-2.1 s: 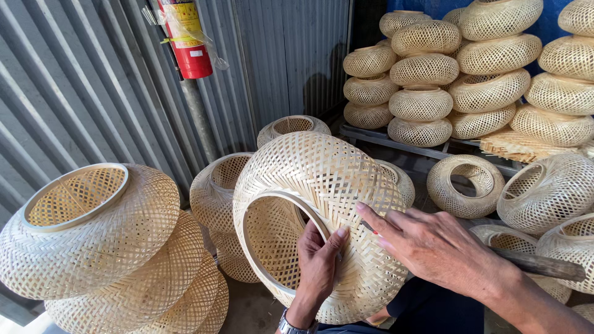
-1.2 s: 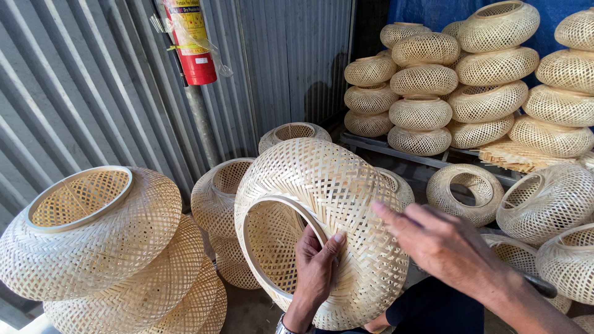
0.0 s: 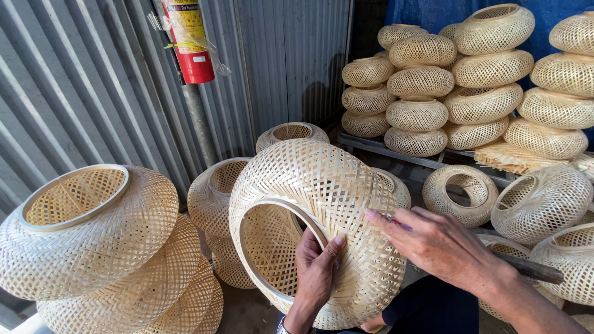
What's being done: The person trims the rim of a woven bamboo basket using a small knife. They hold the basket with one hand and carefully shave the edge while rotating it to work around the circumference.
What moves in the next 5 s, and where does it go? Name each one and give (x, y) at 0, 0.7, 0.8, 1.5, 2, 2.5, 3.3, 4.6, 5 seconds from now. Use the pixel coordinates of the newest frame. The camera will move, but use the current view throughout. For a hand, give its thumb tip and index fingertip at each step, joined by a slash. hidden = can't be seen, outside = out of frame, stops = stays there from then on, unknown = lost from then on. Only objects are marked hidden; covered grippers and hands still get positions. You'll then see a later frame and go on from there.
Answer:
woven bamboo basket: (317, 229) (315, 228) (315, 228) (297, 227) (292, 231) (293, 229) (307, 213) (280, 185) (276, 196)
small knife with red-and-white wrap and long handle: (455, 245) (450, 268) (448, 271) (429, 279) (455, 264) (424, 273) (424, 277) (422, 301) (415, 287)
left hand: (339, 238)/(336, 222) (328, 232)/(326, 216) (329, 231)/(327, 216) (334, 233)/(326, 223) (312, 231)/(308, 222) (326, 239)/(316, 221) (310, 235)/(304, 214) (327, 242)/(315, 222) (333, 242)/(319, 225)
right hand: (398, 240)/(368, 210) (391, 258)/(377, 206) (391, 260)/(371, 208) (378, 250)/(372, 216) (417, 228)/(422, 210) (374, 249)/(375, 199) (376, 255)/(378, 210) (388, 256)/(381, 221) (378, 254)/(378, 220)

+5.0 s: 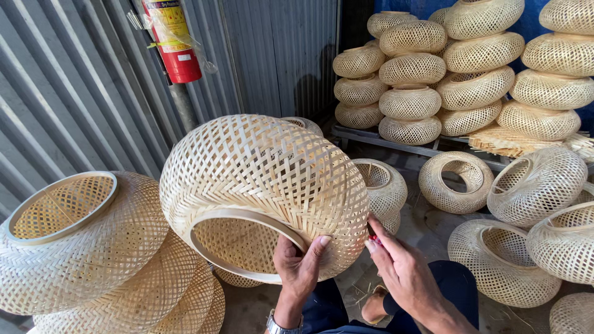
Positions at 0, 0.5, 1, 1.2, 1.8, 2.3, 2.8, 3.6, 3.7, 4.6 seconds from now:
woven bamboo basket: (265, 195) (278, 204) (314, 214) (315, 213) (311, 219) (318, 223) (327, 229) stops
small knife with red-and-white wrap and long handle: (408, 280) (441, 267) (468, 240) (473, 240) (483, 247) (436, 253) (423, 223) (425, 223) (425, 224) (401, 263)
left hand: (324, 238)/(310, 222) (295, 232)/(284, 212) (299, 218)/(302, 197) (304, 217)/(307, 197) (296, 207)/(300, 195) (301, 206)/(305, 196) (310, 205)/(317, 199) (314, 207)/(321, 201) (312, 207)/(320, 201) (310, 202)/(317, 195)
right hand: (370, 248)/(369, 214) (403, 238)/(401, 206) (375, 256)/(342, 218) (389, 258)/(342, 227) (432, 228)/(419, 195) (389, 245)/(389, 213) (375, 247)/(362, 212) (378, 247)/(365, 226) (379, 245)/(364, 224) (360, 269)/(354, 240)

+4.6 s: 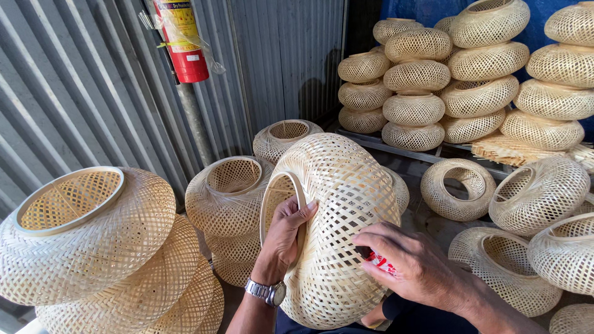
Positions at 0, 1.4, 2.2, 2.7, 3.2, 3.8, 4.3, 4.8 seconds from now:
woven bamboo basket: (329, 229) (334, 228) (330, 226) (330, 212) (325, 210) (313, 210) (317, 207) (303, 210)
small knife with red-and-white wrap and long handle: (404, 265) (390, 271) (418, 254) (422, 249) (416, 244) (416, 252) (433, 256) (425, 250)
left hand: (314, 203)/(322, 197) (326, 202)/(331, 195) (316, 199)/(320, 196) (312, 197)/(316, 187) (315, 201)/(318, 190) (281, 209)/(306, 227) (307, 198)/(308, 191) (315, 203)/(310, 197)
right hand: (362, 270)/(357, 241) (358, 275)/(348, 247) (375, 254)/(378, 233) (381, 238)/(388, 206) (374, 233)/(380, 201) (372, 232)/(392, 197) (403, 226)/(408, 199) (361, 235)/(349, 191)

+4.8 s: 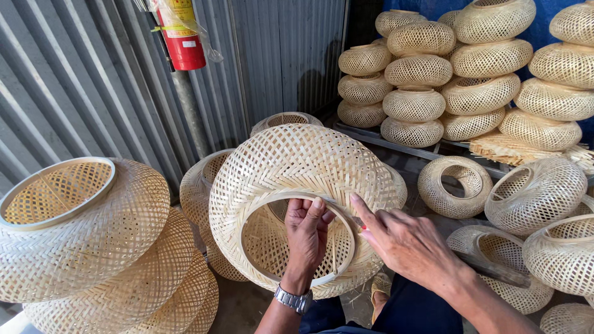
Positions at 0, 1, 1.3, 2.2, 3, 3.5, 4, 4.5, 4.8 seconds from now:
woven bamboo basket: (304, 208) (306, 210) (306, 212) (318, 217) (324, 227) stops
small knife with red-and-white wrap and long handle: (432, 253) (416, 252) (432, 223) (430, 239) (439, 211) (433, 212) (450, 270) (458, 277) (456, 278)
left hand: (317, 202)/(313, 195) (316, 202)/(313, 190) (312, 203)/(311, 198) (333, 214)/(315, 186) (346, 232)/(319, 193) (348, 234)/(320, 194) (349, 237)/(320, 195) (352, 242)/(348, 215) (351, 241)/(347, 214)
right hand: (364, 236)/(354, 190) (360, 230)/(342, 205) (393, 192)/(389, 165) (388, 231)/(391, 189) (380, 225)/(367, 206) (378, 231)/(367, 213) (390, 263)/(390, 233) (385, 268)/(388, 240) (383, 270)/(385, 240)

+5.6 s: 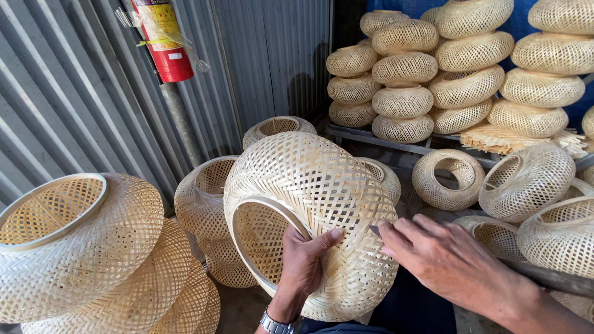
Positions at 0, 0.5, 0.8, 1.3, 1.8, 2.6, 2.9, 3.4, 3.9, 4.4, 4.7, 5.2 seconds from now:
woven bamboo basket: (311, 224) (310, 226) (307, 227) (313, 228) (313, 228) (313, 228) (311, 229) (314, 230) (320, 233) (332, 233) stops
small knife with red-and-white wrap and long handle: (473, 261) (478, 251) (484, 242) (428, 267) (438, 262) (443, 267) (442, 262) (447, 265) (431, 227) (424, 208) (424, 213) (424, 234)
left hand: (339, 232)/(334, 209) (356, 240)/(348, 219) (359, 242)/(349, 222) (338, 236)/(330, 211) (339, 238)/(333, 212) (337, 240)/(332, 214) (336, 239)/(330, 213) (338, 242)/(331, 217) (343, 243)/(334, 214) (347, 247)/(342, 218) stops
right hand: (404, 251)/(383, 223) (407, 242)/(388, 225) (397, 243)/(386, 232) (374, 274)/(362, 235) (372, 275)/(360, 234) (373, 276)/(352, 233) (373, 275)/(353, 237) (374, 279)/(352, 238) (380, 242)/(366, 219) (372, 255)/(365, 245) (373, 259)/(370, 248) (377, 251)/(360, 233)

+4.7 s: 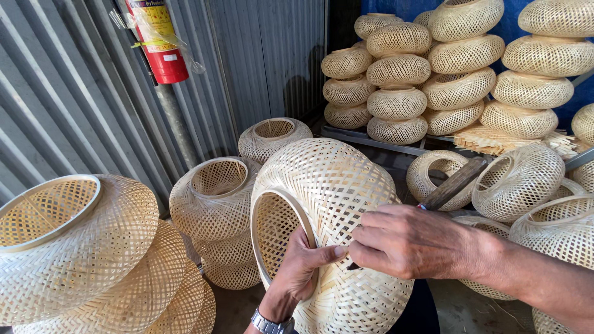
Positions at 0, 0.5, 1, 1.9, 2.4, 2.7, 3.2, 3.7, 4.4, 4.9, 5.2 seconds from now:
woven bamboo basket: (330, 235) (327, 234) (327, 235) (308, 222) (306, 223) (307, 226) (312, 213) (309, 206) (326, 223) stops
small knife with red-and-white wrap and long handle: (418, 212) (417, 233) (410, 242) (403, 258) (398, 256) (398, 263) (421, 296) (429, 272) (407, 241) (404, 247) (427, 236)
left hand: (344, 252)/(339, 217) (342, 249)/(337, 216) (341, 248)/(339, 217) (331, 243)/(325, 214) (326, 247)/(320, 218) (299, 230)/(295, 210) (286, 197)/(289, 184) (282, 193)/(285, 178) (291, 198)/(299, 193) (292, 200)/(300, 195) (288, 197)/(298, 194)
right hand: (367, 259)/(364, 248) (372, 250)/(354, 232) (371, 264)/(349, 244) (361, 248)/(364, 219) (355, 249)/(361, 222) (353, 252)/(361, 225) (408, 262)/(401, 248) (402, 256)/(397, 231) (363, 260)/(354, 222) (362, 265)/(356, 226) (388, 232)/(387, 202)

